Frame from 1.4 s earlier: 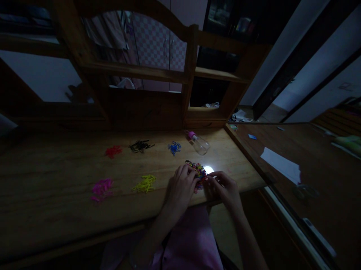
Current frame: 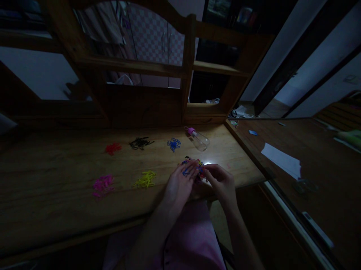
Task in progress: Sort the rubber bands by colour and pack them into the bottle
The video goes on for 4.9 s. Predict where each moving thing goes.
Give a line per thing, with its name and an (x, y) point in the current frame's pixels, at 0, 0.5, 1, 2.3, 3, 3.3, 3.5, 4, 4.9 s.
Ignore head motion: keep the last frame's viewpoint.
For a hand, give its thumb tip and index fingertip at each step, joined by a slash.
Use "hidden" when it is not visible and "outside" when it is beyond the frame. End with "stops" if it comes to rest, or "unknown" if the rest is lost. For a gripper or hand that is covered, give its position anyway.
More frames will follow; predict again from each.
small bunch of blue rubber bands: (186, 172) (188, 175) (170, 174) (160, 178) (160, 178) (159, 178) (158, 179) (159, 179) (174, 165)
left hand: (188, 165)/(194, 161) (190, 167)/(195, 164) (170, 170)/(172, 163) (159, 174)/(162, 170) (159, 174)/(162, 171) (157, 175)/(159, 171) (156, 175)/(158, 172) (157, 176)/(158, 173) (172, 158)/(178, 150)
right hand: (205, 170)/(203, 169) (203, 175)/(202, 174) (204, 172)/(203, 173) (210, 168)/(208, 167) (208, 164)/(208, 164) (189, 179)/(183, 176) (187, 178)/(182, 181) (187, 176)/(184, 177) (213, 164)/(209, 162)

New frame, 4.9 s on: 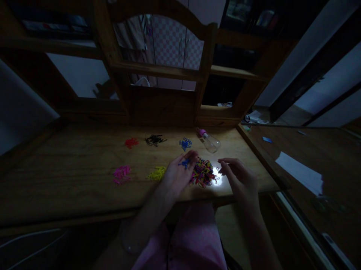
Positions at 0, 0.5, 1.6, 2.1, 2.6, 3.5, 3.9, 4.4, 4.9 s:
small bunch of blue rubber bands: (185, 163) (185, 143) hidden hidden hidden hidden hidden hidden hidden
red rubber band: hidden (170, 185) (133, 141) hidden hidden hidden hidden hidden hidden
left hand: (185, 155)/(190, 149) (181, 129)/(191, 130) (134, 140)/(132, 140) (191, 167)/(194, 166) (193, 164)/(195, 164) (159, 140)/(157, 142) (166, 144)/(162, 146) (197, 150)/(199, 151) (204, 171)/(216, 171)
right hand: (225, 165)/(220, 162) (227, 173)/(223, 170) (224, 175)/(222, 173) (231, 168)/(228, 168) stops

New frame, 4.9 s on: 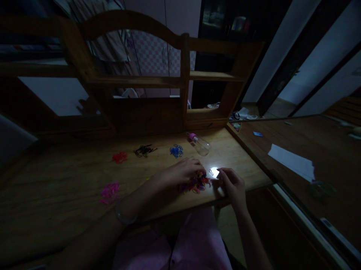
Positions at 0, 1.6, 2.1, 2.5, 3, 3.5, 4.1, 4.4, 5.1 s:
left hand: (195, 177)/(207, 175) (144, 182)/(147, 184) (148, 181)/(146, 183) (194, 168)/(195, 167) (194, 167)/(193, 167) (194, 171)/(192, 169) (192, 172)/(193, 169) (193, 174)/(193, 170) (195, 175)/(193, 173)
right hand: (221, 172)/(219, 172) (221, 172)/(219, 172) (222, 172)/(219, 172) (222, 172)/(219, 172) (222, 172)/(219, 172) (198, 176)/(197, 171) (195, 178)/(196, 168) (195, 177)/(194, 169) (197, 178)/(196, 175)

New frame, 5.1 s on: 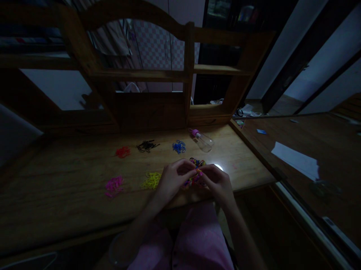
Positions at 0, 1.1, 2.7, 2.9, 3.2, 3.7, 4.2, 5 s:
pink rubber band: (197, 172) (195, 172) hidden (108, 185) hidden hidden hidden hidden
yellow rubber band: (199, 170) (197, 172) (187, 173) (161, 182) (155, 179) hidden hidden hidden
right hand: (201, 174)/(199, 171) (199, 174)/(199, 172) (190, 174)/(191, 173) (167, 182)/(166, 181) (161, 181)/(157, 178) (201, 169)/(194, 165) (199, 167)/(199, 166) (207, 165)/(208, 159)

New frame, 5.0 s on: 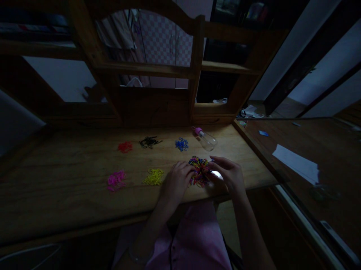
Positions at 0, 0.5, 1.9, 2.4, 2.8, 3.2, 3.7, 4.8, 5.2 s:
small bunch of blue rubber bands: hidden hidden (197, 177) (180, 143) hidden hidden hidden hidden hidden
left hand: (195, 173)/(196, 172) (193, 170)/(195, 171) (189, 173)/(201, 167) (175, 135)/(185, 134) (189, 143)/(194, 144) (192, 173)/(199, 173) (193, 178)/(200, 177) (210, 173)/(210, 173) (211, 173)/(212, 175)
right hand: (210, 164)/(211, 158) (214, 172)/(216, 169) (217, 171)/(211, 167) (234, 171)/(225, 171) (225, 170)/(225, 166) (222, 173)/(216, 170) (226, 177)/(220, 176) (220, 179)/(219, 180) (220, 181)/(219, 181)

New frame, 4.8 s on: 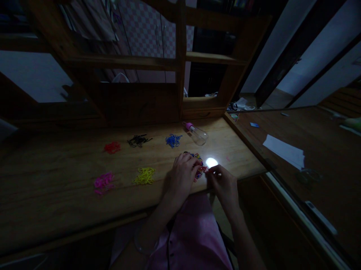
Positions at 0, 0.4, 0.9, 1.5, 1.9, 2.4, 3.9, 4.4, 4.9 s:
small bunch of red rubber bands: (205, 170) (207, 172) (198, 161) (187, 152) (188, 154) (178, 158) (110, 148) hidden hidden
left hand: (201, 167)/(201, 167) (202, 168)/(203, 169) (200, 159)/(198, 159) (190, 152)/(187, 152) (189, 155)/(188, 150) (176, 152)/(181, 147) (99, 134)/(111, 133) (182, 173)/(186, 170) (184, 171)/(184, 171)
right hand: (211, 172)/(210, 174) (211, 174)/(210, 175) (208, 173)/(206, 174) (197, 160)/(198, 160) (197, 154)/(199, 154) (202, 156)/(201, 155) (220, 162)/(213, 163) (213, 165)/(211, 165) (211, 166)/(208, 166)

